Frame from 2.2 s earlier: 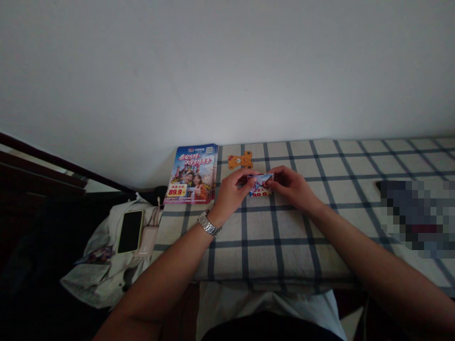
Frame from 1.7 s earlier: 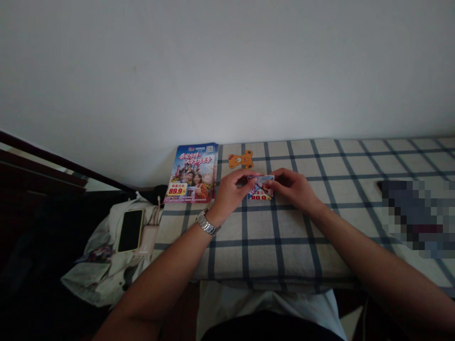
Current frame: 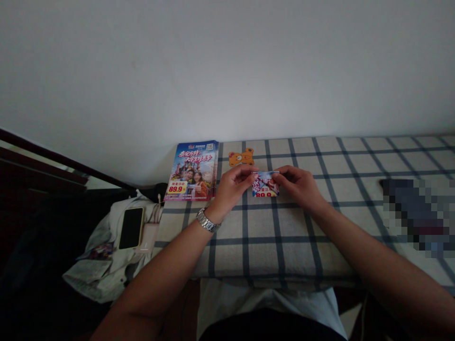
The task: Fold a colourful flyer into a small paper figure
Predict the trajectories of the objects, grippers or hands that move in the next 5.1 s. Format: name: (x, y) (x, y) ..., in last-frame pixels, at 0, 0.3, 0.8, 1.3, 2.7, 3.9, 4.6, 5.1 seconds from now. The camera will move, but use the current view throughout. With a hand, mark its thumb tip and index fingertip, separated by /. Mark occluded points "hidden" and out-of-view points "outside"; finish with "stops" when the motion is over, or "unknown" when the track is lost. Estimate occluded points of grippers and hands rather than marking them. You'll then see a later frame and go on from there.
left hand: (259, 176)/(258, 171) (258, 176)/(257, 173) (259, 179)/(256, 176) (261, 180)/(258, 178) (264, 182)/(258, 186) (259, 177)/(257, 178) stops

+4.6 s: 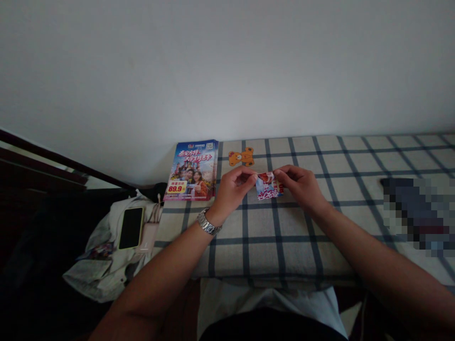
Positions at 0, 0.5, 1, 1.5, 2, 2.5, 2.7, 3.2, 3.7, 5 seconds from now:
small folded colourful flyer: (268, 185) (269, 186) (269, 188) (269, 186) (269, 188) (268, 191) (269, 191) (268, 182) (271, 182) (262, 177)
right hand: (275, 172)/(272, 176) (271, 176)/(273, 186) (270, 177)/(274, 187) (268, 183)/(270, 184) (267, 183)/(270, 185) (272, 177)/(277, 192) (272, 177)/(279, 191) (266, 187)/(264, 185) (268, 186)/(272, 188) (269, 184)/(270, 187)

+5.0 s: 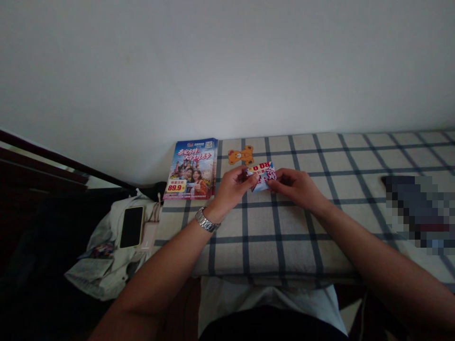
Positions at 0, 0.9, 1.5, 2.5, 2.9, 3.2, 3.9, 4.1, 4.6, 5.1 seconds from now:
left hand: (261, 176)/(256, 179) (258, 175)/(255, 174) (250, 178)/(257, 174) (257, 191)/(262, 181) (257, 190)/(261, 186) (259, 188)/(258, 186) (258, 180)/(258, 178) (258, 179)/(258, 177) (259, 181)/(260, 179) (261, 183)/(260, 179)
right hand: (268, 183)/(269, 185) (272, 179)/(272, 179) (276, 179)/(272, 176) (270, 191)/(264, 189) (270, 188)/(266, 189) (271, 186)/(268, 183) (270, 180)/(265, 179) (271, 179)/(265, 179) (265, 182)/(259, 171) (266, 183)/(266, 173)

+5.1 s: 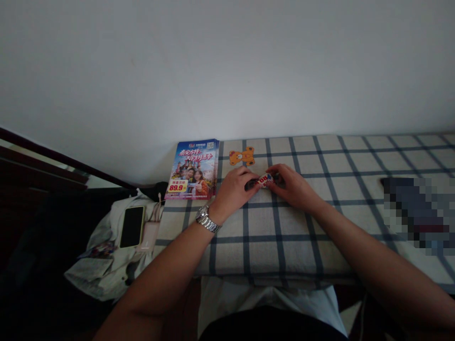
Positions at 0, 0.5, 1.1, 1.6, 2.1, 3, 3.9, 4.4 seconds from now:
left hand: (262, 184)/(261, 179) (261, 184)/(260, 180) (261, 180)/(262, 177) (264, 180)/(265, 174) (264, 180)/(264, 176) (264, 180)/(264, 174) (260, 175)/(257, 180) (258, 175)/(256, 181)
right hand: (267, 184)/(267, 174) (267, 185)/(268, 175) (270, 180)/(271, 172) (273, 175)/(273, 175) stops

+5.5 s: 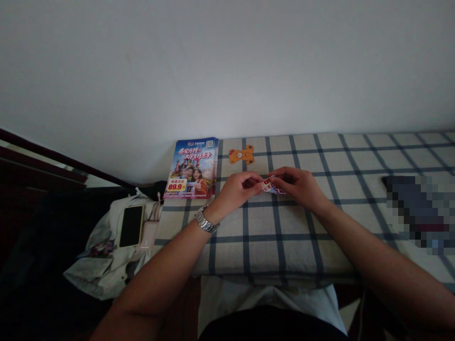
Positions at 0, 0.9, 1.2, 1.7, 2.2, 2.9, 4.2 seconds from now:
left hand: (266, 186)/(265, 185) (265, 182)/(265, 177) (264, 183)/(263, 181) (261, 178)/(258, 176) stops
right hand: (269, 180)/(267, 177) (270, 184)/(270, 186) (268, 186)/(268, 185) (274, 175)/(271, 175) (275, 174)/(274, 174) (278, 170)/(274, 175) (272, 175)/(271, 180)

